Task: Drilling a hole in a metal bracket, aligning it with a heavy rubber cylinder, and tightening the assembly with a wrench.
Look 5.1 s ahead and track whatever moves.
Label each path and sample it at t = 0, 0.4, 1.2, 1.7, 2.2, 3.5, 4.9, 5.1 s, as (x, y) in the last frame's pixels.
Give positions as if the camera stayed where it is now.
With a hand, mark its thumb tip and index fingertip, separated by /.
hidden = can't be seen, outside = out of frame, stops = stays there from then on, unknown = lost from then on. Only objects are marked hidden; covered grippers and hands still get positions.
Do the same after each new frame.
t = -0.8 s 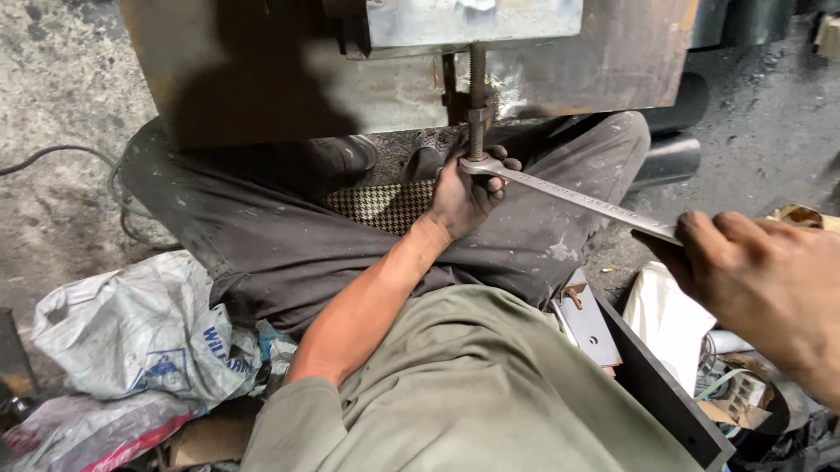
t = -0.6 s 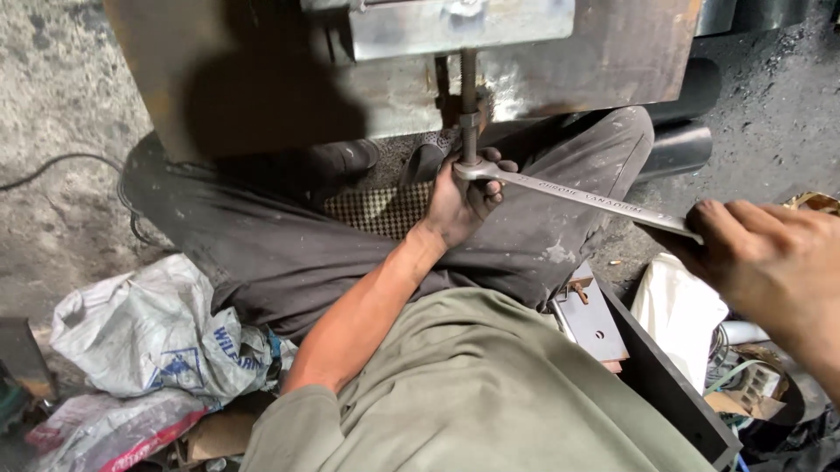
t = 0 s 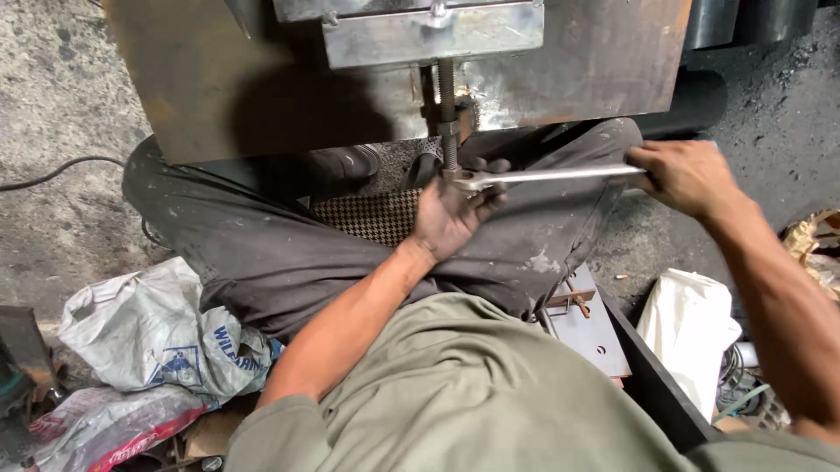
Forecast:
long silver wrench: (556, 174) (579, 217) (562, 185) (571, 177) (558, 209) (550, 163) (553, 164) (597, 202)
left hand: (445, 163)/(478, 160) (457, 157)/(499, 168) (444, 159)/(469, 161) (457, 160)/(487, 160) (448, 154)/(488, 160) (438, 157)/(475, 155) (448, 165)/(489, 158) (453, 162)/(509, 170)
right hand: (622, 179)/(644, 167) (674, 276)/(704, 263) (648, 196)/(670, 188) (646, 181)/(653, 163) (668, 276)/(690, 251) (624, 152)/(622, 137) (628, 168)/(649, 156) (692, 234)/(710, 220)

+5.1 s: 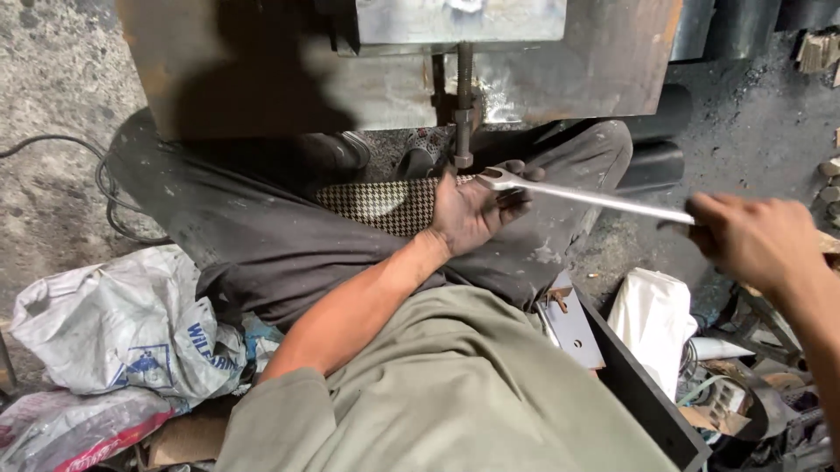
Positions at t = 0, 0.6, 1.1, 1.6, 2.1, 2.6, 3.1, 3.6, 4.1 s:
long silver wrench: (591, 198) (563, 204) (565, 189) (544, 166) (582, 173) (561, 212) (572, 198) (551, 171) (609, 201)
threaded steel clamp bolt: (463, 105) (467, 112) (459, 112) (462, 121) (471, 110) (474, 109) (469, 115) (467, 121) (471, 112)
left hand: (459, 153)/(515, 162) (462, 158)/(492, 161) (448, 154)/(482, 158) (453, 156)/(484, 150) (462, 156)/(510, 156) (462, 156)/(500, 156) (461, 160)/(491, 160) (451, 164)/(483, 156) (531, 216)/(556, 222)
right hand: (679, 229)/(694, 216) (663, 255)/(692, 245) (659, 202)/(686, 198) (617, 144)/(627, 138) (665, 181)/(660, 166) (654, 276)/(685, 262) (665, 233)/(701, 230) (616, 171)/(634, 157) (664, 239)/(677, 227)

